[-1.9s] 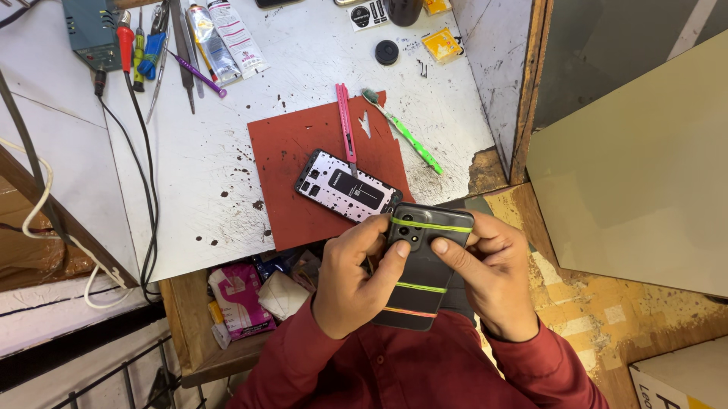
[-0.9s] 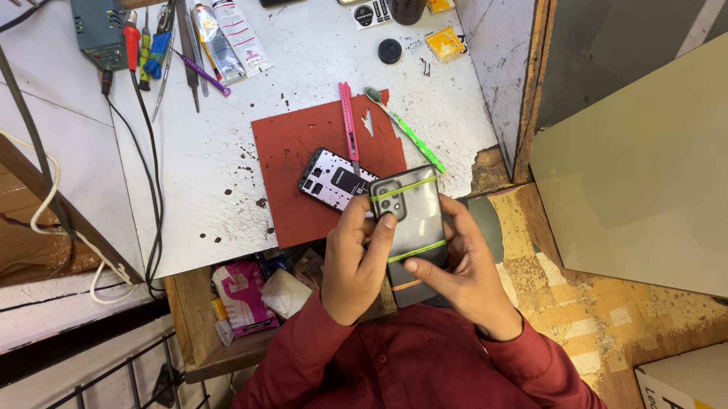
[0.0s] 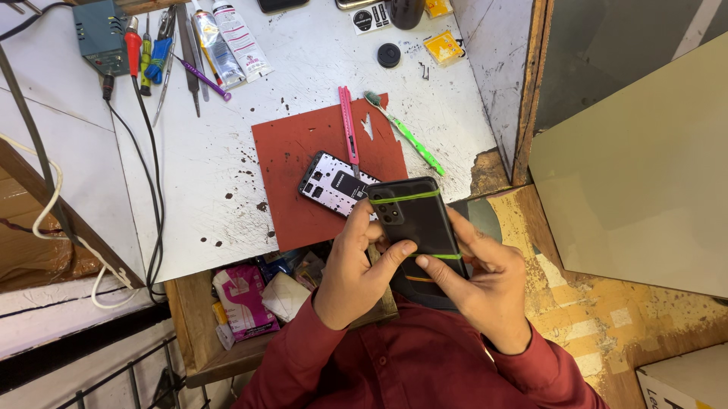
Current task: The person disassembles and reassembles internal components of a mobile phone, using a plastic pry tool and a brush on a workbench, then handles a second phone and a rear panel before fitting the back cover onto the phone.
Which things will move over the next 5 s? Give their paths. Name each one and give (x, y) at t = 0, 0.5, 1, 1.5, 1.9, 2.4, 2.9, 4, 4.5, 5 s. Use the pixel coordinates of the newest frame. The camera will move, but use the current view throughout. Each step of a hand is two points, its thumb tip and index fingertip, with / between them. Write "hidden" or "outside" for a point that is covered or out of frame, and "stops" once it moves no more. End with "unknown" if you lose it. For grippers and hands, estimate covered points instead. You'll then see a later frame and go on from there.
dark phone with rubber bands: (421, 241) (410, 243) (402, 244) (406, 254) (418, 243) (455, 234) (475, 230) (464, 228) (455, 229) (456, 237)
left hand: (410, 246)/(395, 202) (423, 259)/(378, 185) (408, 251)/(371, 197) (383, 229)/(368, 199) (370, 219)/(370, 185) (383, 220)/(384, 193) (377, 216)/(379, 208) (380, 218)/(383, 211) (391, 227)/(393, 216) (395, 230)/(396, 219)
right hand: (422, 262)/(440, 206) (416, 264)/(417, 224) (413, 268)/(408, 227) (409, 273)/(409, 231) (425, 258)/(427, 212) (493, 238)/(421, 203) (533, 216)/(428, 195) (509, 207)/(425, 194) (503, 206)/(423, 183) (511, 216)/(416, 200)

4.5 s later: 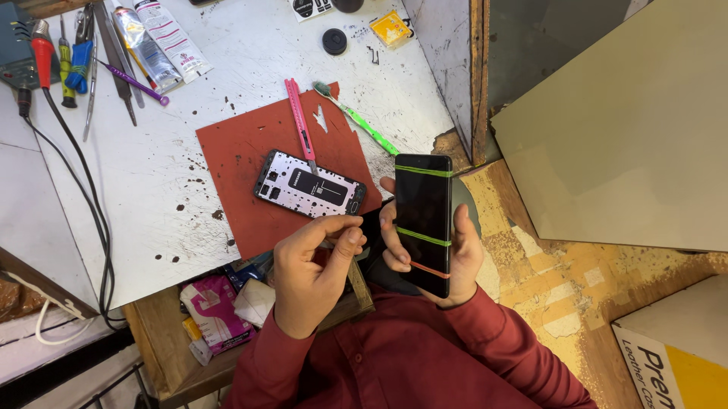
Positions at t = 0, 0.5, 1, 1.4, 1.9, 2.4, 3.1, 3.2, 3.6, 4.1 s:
dark phone with rubber bands: (423, 225) (425, 235) (417, 241) (408, 245) (406, 233) (419, 235) (449, 249) (459, 262) (422, 274) (259, 264)
phone frame with white inner plate: (309, 187) (309, 187) (309, 187) (309, 187) (313, 197) (314, 176) (298, 127) (299, 126) (295, 137) (296, 209)
pink utility knife: (300, 123) (300, 123) (300, 123) (300, 123) (300, 123) (298, 110) (298, 90) stops
left hand: (357, 231)/(358, 218) (362, 233)/(362, 221) (359, 232)/(358, 222) (358, 232)/(358, 227) (318, 229)/(323, 198) (309, 201)/(305, 182) (300, 154)/(292, 134) (300, 153)/(292, 133) (273, 172)/(264, 161) (339, 392)/(333, 402)
right hand: (470, 199)/(388, 179) (478, 209)/(381, 198) (473, 210)/(369, 213) (467, 211)/(365, 218) (422, 227)/(409, 180) (408, 236)/(427, 177) (459, 236)/(412, 184) (500, 214)/(398, 198) (475, 205)/(381, 194) (286, 256)/(276, 177)

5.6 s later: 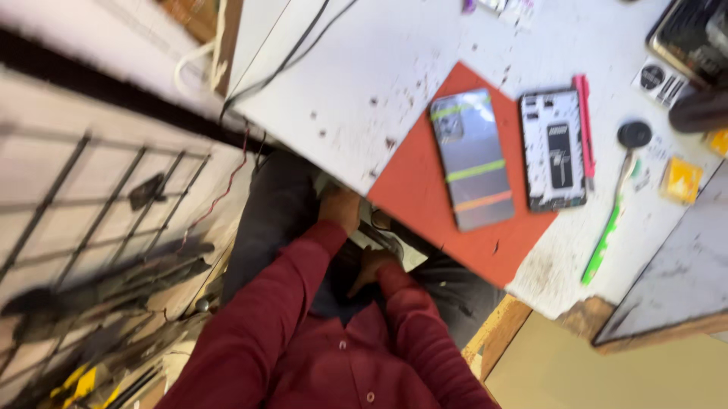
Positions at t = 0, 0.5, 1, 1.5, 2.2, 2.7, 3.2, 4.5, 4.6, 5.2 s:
light blue phone body: hidden hidden hidden hidden hidden (337, 169) (344, 171) (311, 170) (321, 202) (386, 256)
light blue back cover: hidden hidden hidden hidden hidden hidden hidden (311, 170) (321, 202) (386, 256)
yellow and green LCD box: hidden hidden (364, 185) (367, 179) (396, 183) (401, 185) (398, 185) (404, 186) (387, 182) (387, 182)
bunch of yellow and white packets: hidden hidden (317, 176) (317, 176) (333, 191) (337, 189) (331, 187) (342, 170) (343, 169) (338, 195)
left hand: (355, 207)/(358, 192) (350, 206)/(358, 186) (327, 248)/(332, 219) (317, 237)/(314, 230) (315, 171)/(329, 150) (315, 189)/(320, 165) (316, 185)/(331, 153) (283, 186)/(293, 172) (293, 212)/(301, 201) (302, 265)/(259, 227)
right hand: (353, 298)/(371, 254) (354, 333)/(355, 292) (361, 217)/(365, 209) (322, 193)/(334, 150) (351, 204)/(347, 187) (349, 202)/(351, 182) (352, 204)/(349, 178) (350, 203)/(354, 184) (349, 200)/(362, 174) (410, 271)/(422, 240)

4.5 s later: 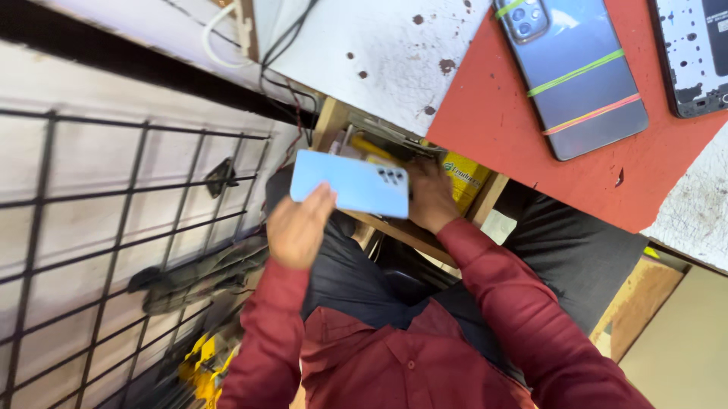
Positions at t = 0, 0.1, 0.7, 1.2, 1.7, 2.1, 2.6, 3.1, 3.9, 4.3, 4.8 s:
dark phone with rubber bands: (571, 68) (571, 68) (571, 68) (571, 68) (530, 33) outside outside outside outside (562, 1) outside
light blue phone body: (350, 184) (366, 221) (447, 290) (453, 263) (401, 68) outside outside outside outside outside outside
light blue back cover: (350, 184) (366, 221) (447, 290) (453, 263) (401, 68) outside outside outside outside outside outside
yellow and green LCD box: (461, 182) (438, 187) stops
bunch of yellow and white packets: (386, 173) (387, 172) (375, 238) stops
left hand: (324, 207)/(331, 192) (337, 236)/(343, 227) (348, 317)/(293, 287) (448, 303)/(460, 264) (414, 104)/(405, 70) (455, 10)/outside (464, 10)/outside (469, 13)/outside (467, 16)/outside outside outside
right hand: (404, 200)/(404, 177) (400, 201)/(411, 169) (479, 308)/(490, 265) (482, 233)/(484, 186) (518, 62)/(552, 15) outside outside outside outside (563, 7)/outside outside

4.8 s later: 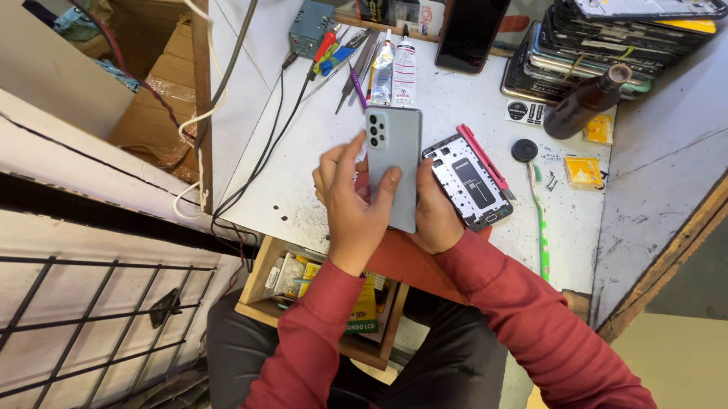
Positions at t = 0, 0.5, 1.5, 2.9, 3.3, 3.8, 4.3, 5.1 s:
dark phone with rubber bands: (416, 169) (420, 150) stops
light blue phone body: (394, 169) (395, 183) (409, 183) (426, 173) (428, 174) (445, 169) (424, 168) (501, 131)
light blue back cover: (394, 169) (395, 183) (404, 183) (396, 181) (398, 181) (412, 178) (368, 161) (370, 192)
left hand: (398, 168)/(368, 131) (410, 169)/(391, 126) (411, 217)/(398, 117) (401, 214)/(361, 112) (401, 214)/(363, 115) (425, 218)/(379, 131) (422, 190)/(329, 124) (366, 197)/(349, 168)
right hand: (432, 158)/(371, 159) (431, 165)/(390, 158) (430, 181)/(397, 124) (466, 154)/(402, 151) (467, 155)/(402, 153) (435, 172)/(400, 165) (429, 166)/(404, 155) (525, 122)/(486, 113)

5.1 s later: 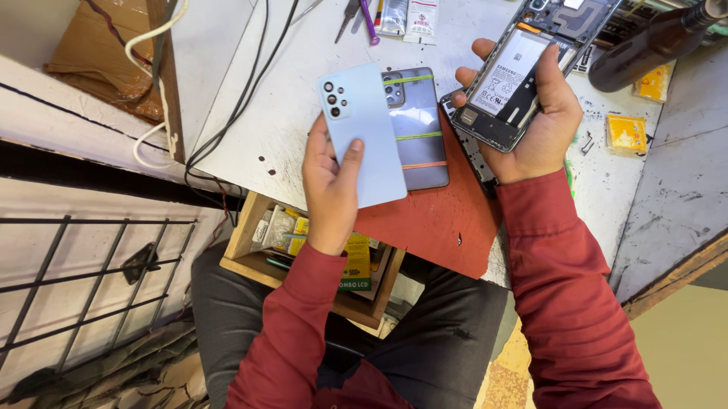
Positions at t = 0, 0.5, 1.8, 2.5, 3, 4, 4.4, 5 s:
dark phone with rubber bands: (415, 128) (415, 128) (415, 128) (416, 111) (370, 92) (376, 86) (380, 87) (389, 89)
light blue phone body: (530, 62) (529, 60) (474, 93) (548, 59) (484, 83) (495, 80) (550, 55) (539, 67)
light blue back cover: (362, 136) (377, 136) (414, 102) (485, 44) (425, 93) (432, 89) (502, 40) (484, 57)
left hand: (357, 143)/(337, 105) (376, 144)/(354, 104) (403, 115)/(370, 72) (444, 145)/(388, 104) (373, 97)/(369, 77) (368, 100)/(377, 76) (357, 95)/(364, 76) (377, 101)/(360, 63)
right hand: (564, 52)/(514, 37) (555, 49)/(507, 35) (428, 125)/(438, 77) (496, 74)/(501, 32) (440, 113)/(442, 74) (443, 113)/(444, 72) (515, 68)/(503, 36) (505, 79)/(498, 41)

